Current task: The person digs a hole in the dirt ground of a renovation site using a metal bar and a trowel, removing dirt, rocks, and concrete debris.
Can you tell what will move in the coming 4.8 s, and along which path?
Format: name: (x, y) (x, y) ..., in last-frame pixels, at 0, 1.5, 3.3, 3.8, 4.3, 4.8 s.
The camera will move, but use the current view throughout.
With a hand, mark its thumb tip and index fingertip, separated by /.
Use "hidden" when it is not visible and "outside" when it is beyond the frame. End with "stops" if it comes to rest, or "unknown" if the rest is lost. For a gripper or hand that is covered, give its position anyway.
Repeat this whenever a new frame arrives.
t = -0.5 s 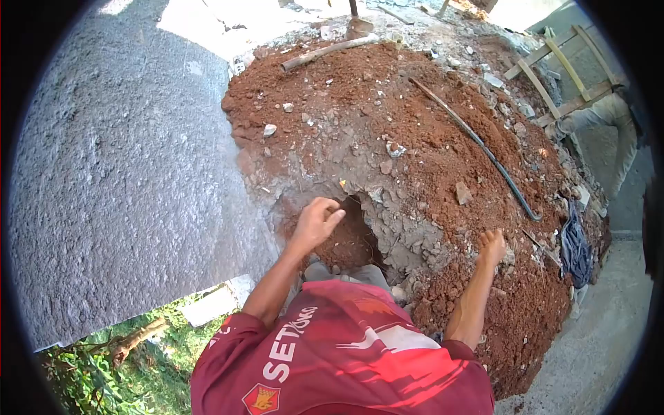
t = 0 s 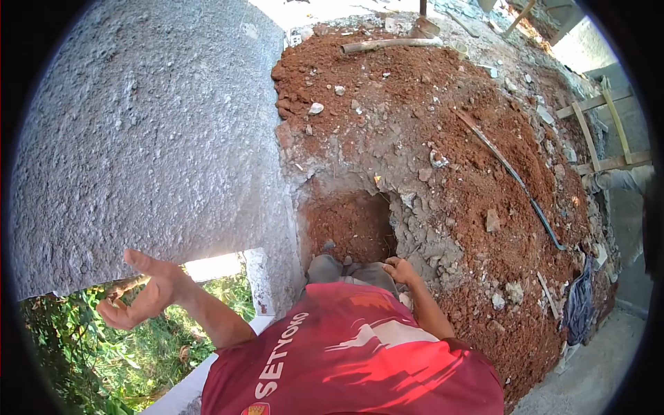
short wooden-handled hoe: (399, 43) (399, 43) (402, 9) outside outside outside
left hand: (121, 245)/(101, 300) (119, 311)/(116, 304) (205, 10)/outside (221, 5)/outside outside outside
right hand: (382, 267)/(386, 263) (372, 218)/(386, 227) (385, 8)/(386, 11) outside outside unknown

